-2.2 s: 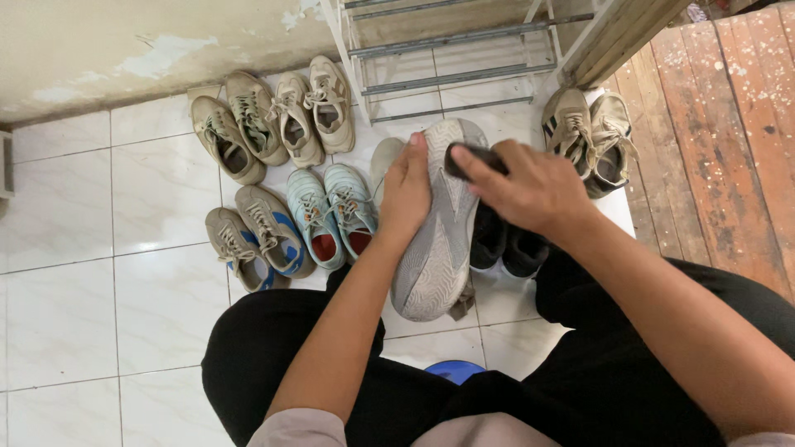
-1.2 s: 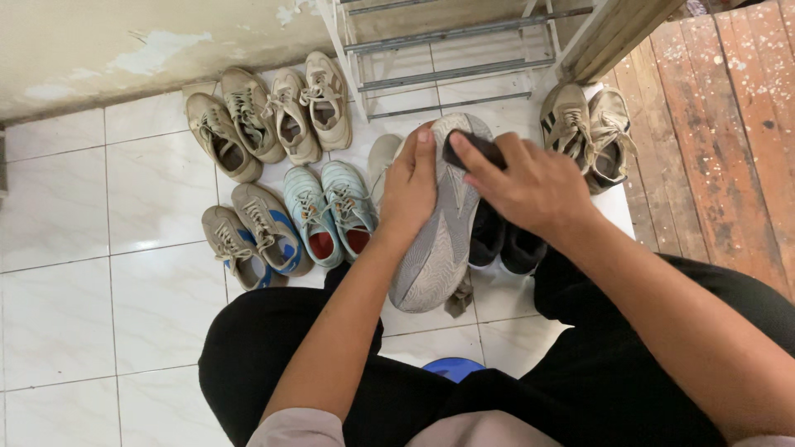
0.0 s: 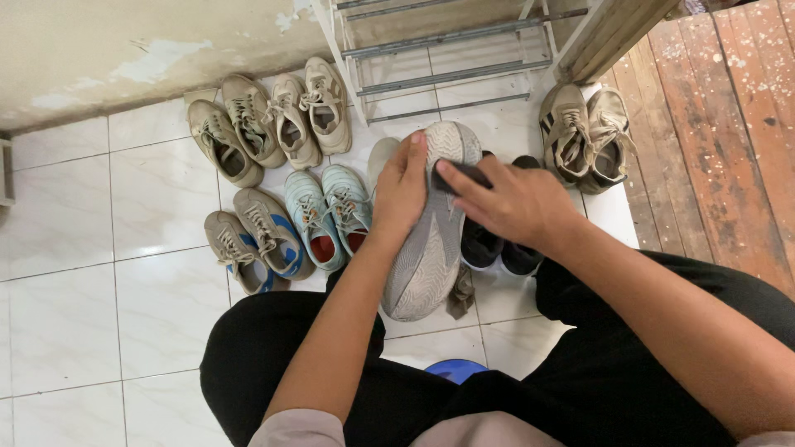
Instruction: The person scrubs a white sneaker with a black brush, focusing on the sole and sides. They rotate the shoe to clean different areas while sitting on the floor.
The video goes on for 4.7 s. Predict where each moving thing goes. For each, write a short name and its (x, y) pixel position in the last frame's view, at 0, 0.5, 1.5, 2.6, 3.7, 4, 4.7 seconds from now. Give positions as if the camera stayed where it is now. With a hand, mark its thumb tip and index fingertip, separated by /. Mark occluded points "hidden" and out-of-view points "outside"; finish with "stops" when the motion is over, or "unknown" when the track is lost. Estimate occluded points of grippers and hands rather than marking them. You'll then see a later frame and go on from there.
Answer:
white sneaker with grey sole: (430, 223) (451, 226) (446, 227) (442, 223) (447, 219) (439, 213) (449, 219)
black shoe brush: (467, 179) (484, 151) (478, 144) (472, 157) (487, 130) (470, 169) (490, 130)
left hand: (417, 139)/(421, 136) (439, 142)/(438, 137) (429, 141)/(434, 138) (425, 135)/(430, 130) (418, 134)/(430, 137) (402, 127)/(416, 134) (425, 130)/(436, 134)
right hand: (458, 206)/(439, 169) (472, 177)/(457, 140) (464, 171)/(454, 129) (461, 178)/(446, 142) (471, 154)/(461, 118) (456, 197)/(443, 165) (476, 150)/(463, 119)

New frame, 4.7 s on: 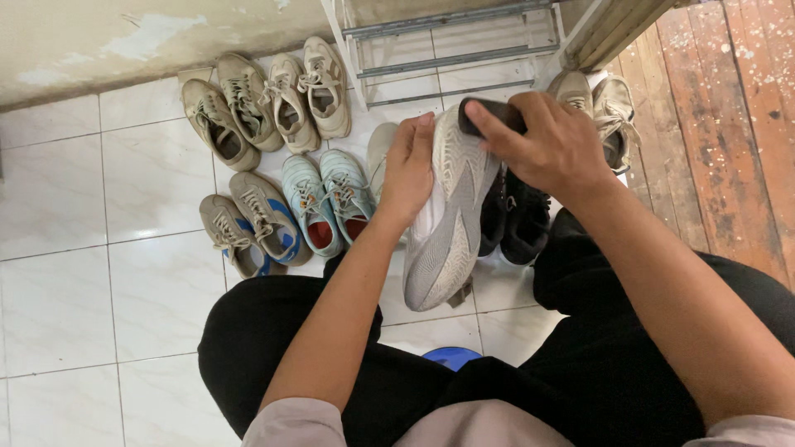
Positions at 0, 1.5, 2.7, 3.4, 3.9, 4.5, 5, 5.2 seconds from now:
white sneaker with grey sole: (450, 209) (445, 209) (455, 224) (448, 216) (439, 204) (453, 219) (435, 200) (433, 200)
black shoe brush: (494, 118) (483, 138) (510, 132) (485, 162) (476, 166) (498, 123) (476, 161) (468, 181)
left hand: (427, 117)/(438, 122) (454, 148)/(423, 120) (444, 154)/(441, 138) (416, 134)/(425, 137) (397, 122)/(405, 121) (436, 137)/(442, 132) (399, 122)/(403, 118) (395, 120)/(400, 117)
right hand: (479, 138)/(467, 105) (471, 170)/(466, 122) (494, 157)/(489, 117) (481, 169)/(453, 166) (471, 189)/(448, 160) (489, 137)/(472, 111) (470, 184)/(445, 156) (468, 190)/(436, 176)

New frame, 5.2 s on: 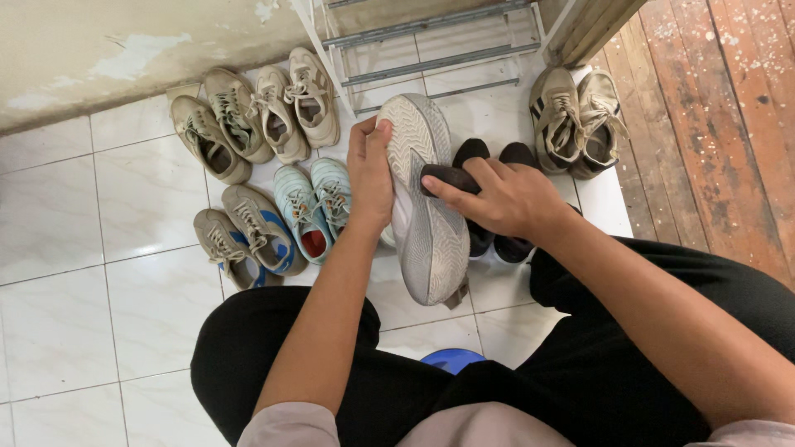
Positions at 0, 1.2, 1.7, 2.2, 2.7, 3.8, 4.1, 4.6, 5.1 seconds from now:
white sneaker with grey sole: (425, 201) (434, 196) (422, 193) (418, 189) (436, 182) (440, 177) (434, 184) (415, 174) (440, 201)
black shoe brush: (456, 181) (473, 100) (452, 127) (449, 134) (474, 96) (488, 110) (492, 115) (457, 146) (456, 104)
left hand: (382, 123)/(388, 120) (424, 131)/(411, 114) (417, 125)/(398, 106) (414, 120)/(391, 102) (432, 139)/(408, 117) (442, 164)/(412, 109) (416, 128)/(416, 103) (363, 111)/(380, 90) (444, 144)/(438, 121)
right hand: (458, 189)/(424, 177) (463, 127)/(452, 84) (445, 157)/(428, 114) (439, 167)/(423, 122) (466, 118)/(458, 74) (483, 116)/(473, 113) (475, 131)/(488, 109) (447, 173)/(473, 105) (463, 118)/(461, 70)

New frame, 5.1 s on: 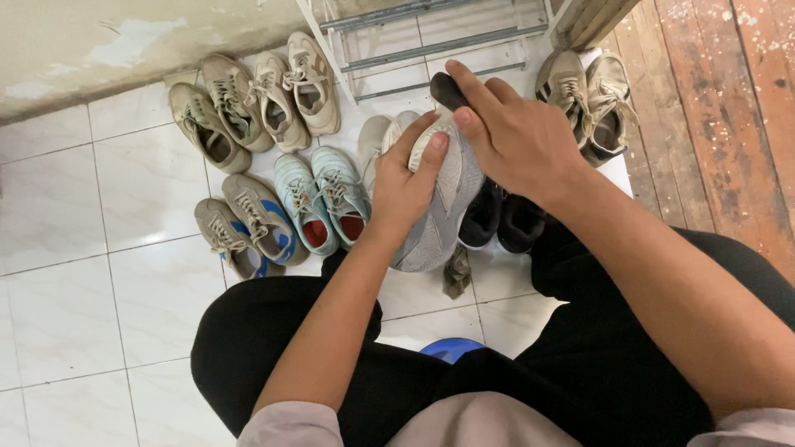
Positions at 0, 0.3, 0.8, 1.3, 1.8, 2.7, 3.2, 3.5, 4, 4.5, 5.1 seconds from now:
white sneaker with grey sole: (440, 196) (444, 202) (412, 180) (436, 202) (422, 189) (433, 201) (438, 203) (439, 204) (438, 211) (432, 198) (444, 205)
black shoe brush: (455, 97) (450, 113) (431, 139) (456, 108) (432, 153) (450, 129) (456, 148) (456, 133) (463, 152) (458, 156) (484, 146)
left hand: (443, 138)/(437, 115) (460, 149)/(443, 132) (348, 104)/(373, 104) (441, 137)/(435, 121) (367, 102)/(376, 100) (401, 112)/(410, 110) (402, 115)/(410, 114) (397, 118)/(404, 115) (411, 123)/(418, 123) (391, 110)/(400, 107) (394, 111)/(411, 113)
right hand: (462, 111)/(460, 61) (458, 123)/(451, 83) (429, 165)/(438, 106) (453, 127)/(453, 78) (425, 182)/(422, 124) (450, 158)/(427, 111) (454, 169)/(429, 139) (452, 163)/(432, 118) (457, 171)/(438, 136) (450, 180)/(438, 136) (455, 169)/(468, 150)

